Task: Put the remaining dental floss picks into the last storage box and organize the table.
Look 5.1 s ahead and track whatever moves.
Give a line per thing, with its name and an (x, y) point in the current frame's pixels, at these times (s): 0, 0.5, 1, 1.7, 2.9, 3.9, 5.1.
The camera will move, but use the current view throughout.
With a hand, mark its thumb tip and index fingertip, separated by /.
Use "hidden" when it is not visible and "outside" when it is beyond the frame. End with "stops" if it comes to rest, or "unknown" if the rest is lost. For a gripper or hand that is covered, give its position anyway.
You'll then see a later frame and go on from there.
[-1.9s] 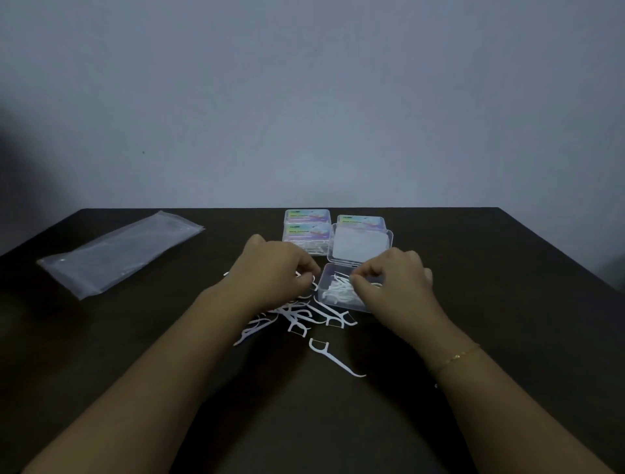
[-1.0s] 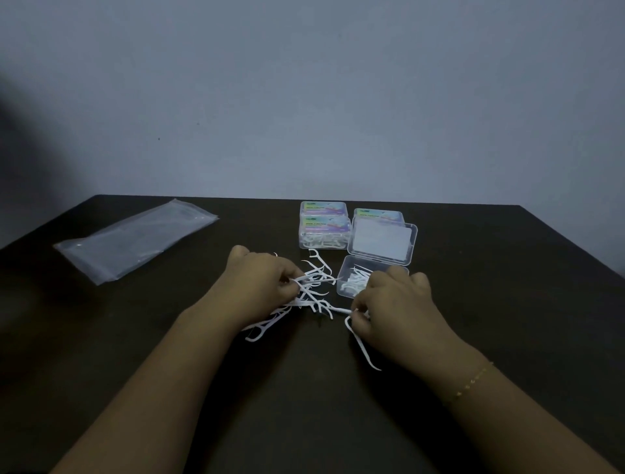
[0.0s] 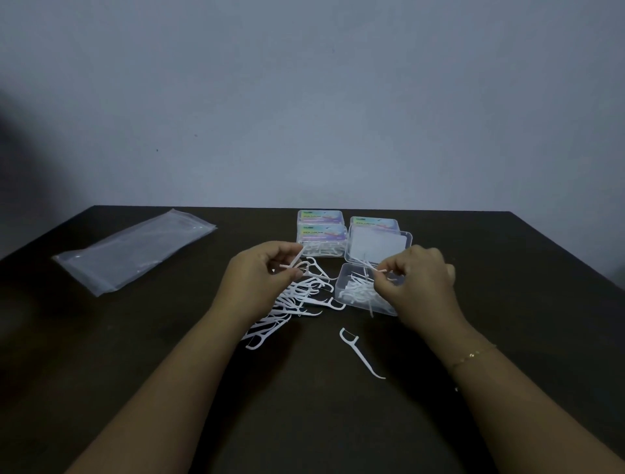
white floss pick: (360, 355) (360, 355) (360, 355) (360, 355) (349, 334) hidden hidden
white floss pick: hidden hidden hidden hidden (305, 304) (304, 254) hidden
left hand: (302, 271)/(306, 245) (307, 270)/(308, 242) (309, 270)/(307, 243) (362, 274)/(370, 249) (303, 300)/(310, 295) (302, 260)/(306, 246) (351, 275)/(347, 257)
right hand: (375, 263)/(373, 270) (368, 265)/(369, 270) (362, 279)/(352, 276) (415, 255)/(400, 249) (353, 330)/(356, 334) (346, 274)/(342, 281) (360, 289)/(377, 291)

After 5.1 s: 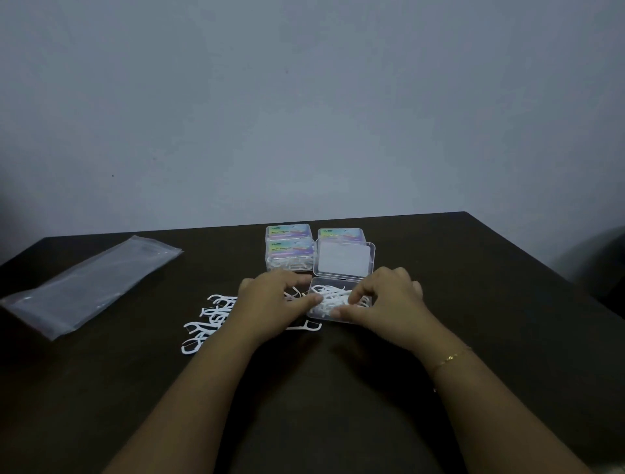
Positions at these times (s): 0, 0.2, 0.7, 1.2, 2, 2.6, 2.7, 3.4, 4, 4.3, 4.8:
bunch of white floss picks: hidden hidden hidden hidden (266, 308) (294, 276) (310, 264) (339, 287) hidden hidden hidden
white floss pick: hidden hidden hidden hidden hidden (266, 303) (265, 297) (245, 264) (311, 260) (350, 275) (344, 280)
left hand: (319, 290)/(315, 271) (325, 296)/(320, 279) (323, 294)/(319, 264) (248, 301)/(262, 285) (259, 301)/(271, 280) (263, 292)/(269, 287) (265, 288)/(270, 283) (245, 269)/(244, 254) (314, 260)/(312, 239) (347, 277)/(344, 246) (311, 275)/(309, 284)
right hand: (329, 303)/(345, 302) (342, 295)/(344, 296) (355, 276)/(347, 270) (308, 336)/(306, 323) (291, 320)/(283, 320) (308, 263)/(299, 257) (328, 256)/(318, 253) (354, 276)/(343, 274) (365, 257)/(358, 254) (367, 258)/(358, 253) (363, 274)/(360, 262)

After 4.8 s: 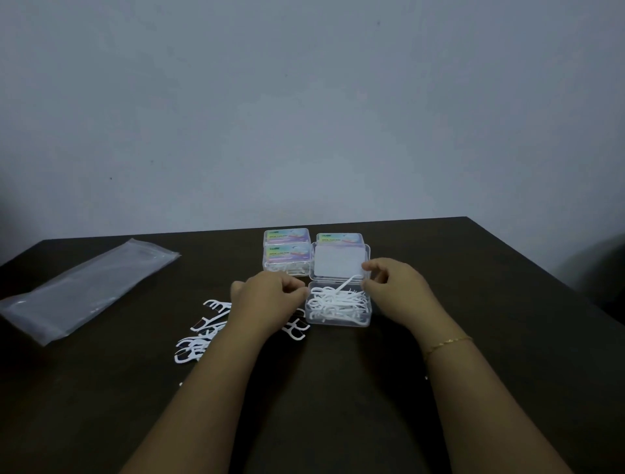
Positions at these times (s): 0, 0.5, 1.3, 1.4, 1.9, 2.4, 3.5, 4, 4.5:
bunch of white floss picks: hidden hidden hidden hidden hidden hidden (276, 301) (277, 296) (334, 286)
left hand: (308, 281)/(306, 290) (312, 281)/(314, 284) (321, 281)/(323, 279) (324, 287)/(326, 286) (324, 282)/(330, 276) (289, 269)/(293, 263) (249, 301)/(247, 281) (242, 293)/(246, 285) (278, 325)/(266, 307)
right hand: (361, 281)/(358, 268) (349, 286)/(349, 289) (372, 288)/(373, 300) (368, 294)/(369, 305) (360, 290)/(354, 290) (351, 291)/(349, 294) (287, 296)/(292, 287) (282, 301)/(293, 301) (345, 285)/(348, 288)

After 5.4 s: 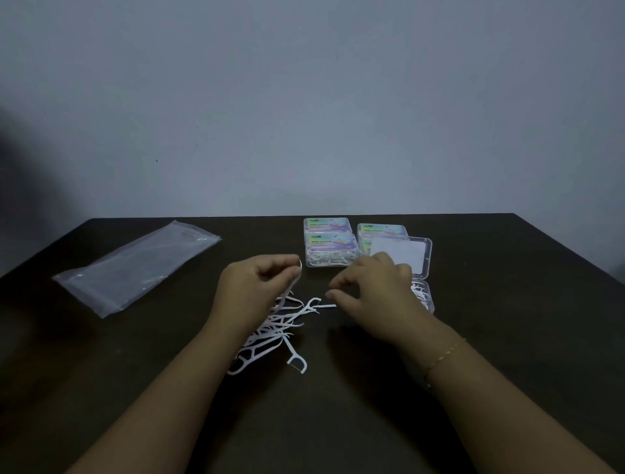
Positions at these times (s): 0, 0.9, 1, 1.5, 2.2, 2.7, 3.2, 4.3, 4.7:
small bunch of white floss picks: (294, 279) (373, 244) (392, 246) (380, 279) (382, 290) hidden hidden hidden hidden
left hand: (297, 268)/(301, 254) (372, 247)/(363, 228) (384, 255)/(357, 227) (400, 306)/(356, 240) (395, 307)/(370, 261) (396, 300)/(372, 255) (386, 284)/(373, 258) (391, 293)/(373, 266) (334, 272)/(329, 263)
right hand: (323, 283)/(323, 278) (365, 247)/(370, 269) (386, 235)/(388, 252) (382, 264)/(386, 269) (391, 302)/(396, 293) (410, 280)/(409, 282) (433, 287)/(423, 285) (410, 274)/(403, 284) (361, 276)/(351, 267)

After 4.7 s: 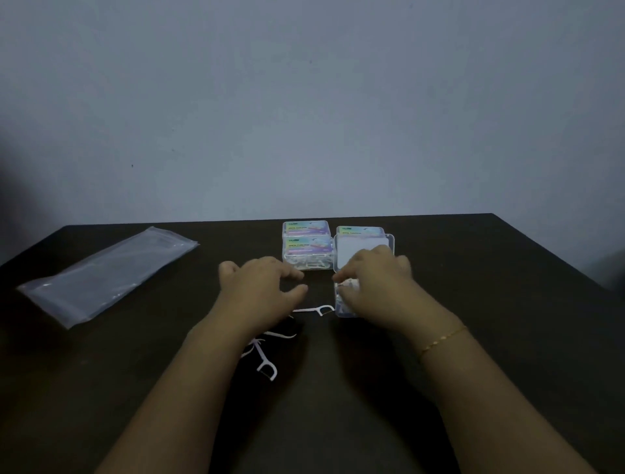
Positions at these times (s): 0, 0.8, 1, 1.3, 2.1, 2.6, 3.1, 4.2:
open clear plastic floss box: (363, 264) (363, 264) (363, 264) (363, 264) (363, 264) (350, 272) (305, 277) (305, 276)
white floss pick: hidden (274, 315) (289, 318) (297, 310) (356, 281) hidden hidden hidden
small bunch of white floss picks: hidden (266, 305) (274, 308) (274, 303) (278, 300) (280, 296) (261, 263) hidden
left hand: (307, 276)/(304, 266) (265, 304)/(265, 282) (267, 303)/(266, 294) (265, 296)/(265, 300) (273, 299)/(272, 303) (275, 295)/(277, 292) (260, 264)/(265, 259) (289, 278)/(299, 289)
right hand: (335, 279)/(326, 270) (276, 313)/(277, 297) (293, 305)/(296, 297) (300, 309)/(304, 310) (364, 278)/(369, 267) (358, 296)/(355, 275) (313, 302)/(316, 284) (313, 284)/(307, 269)

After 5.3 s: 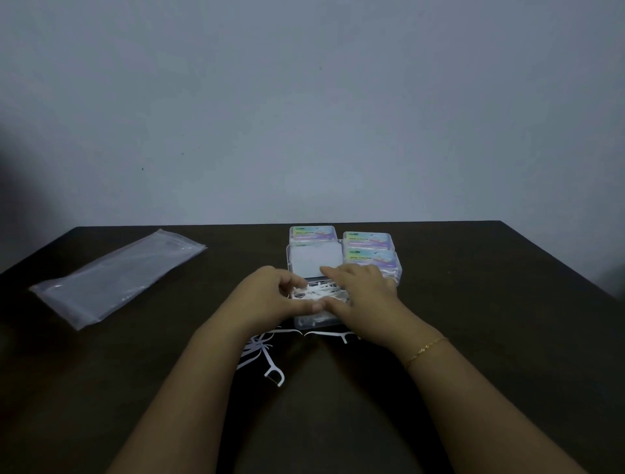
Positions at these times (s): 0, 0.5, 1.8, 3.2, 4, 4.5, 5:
white floss pick: (269, 308) (269, 308) (269, 308) (279, 301) (301, 258) hidden hidden
left hand: (319, 305)/(309, 287) (309, 294)/(308, 273) (270, 286)/(277, 286) (275, 306)/(270, 311) (297, 257)/(300, 250) (326, 276)/(325, 261) (286, 269)/(288, 261)
right hand: (319, 292)/(319, 258) (329, 286)/(326, 272) (318, 307)/(324, 308) (324, 323)/(329, 321) (350, 263)/(342, 253) (353, 259)/(346, 252) (326, 277)/(316, 268)

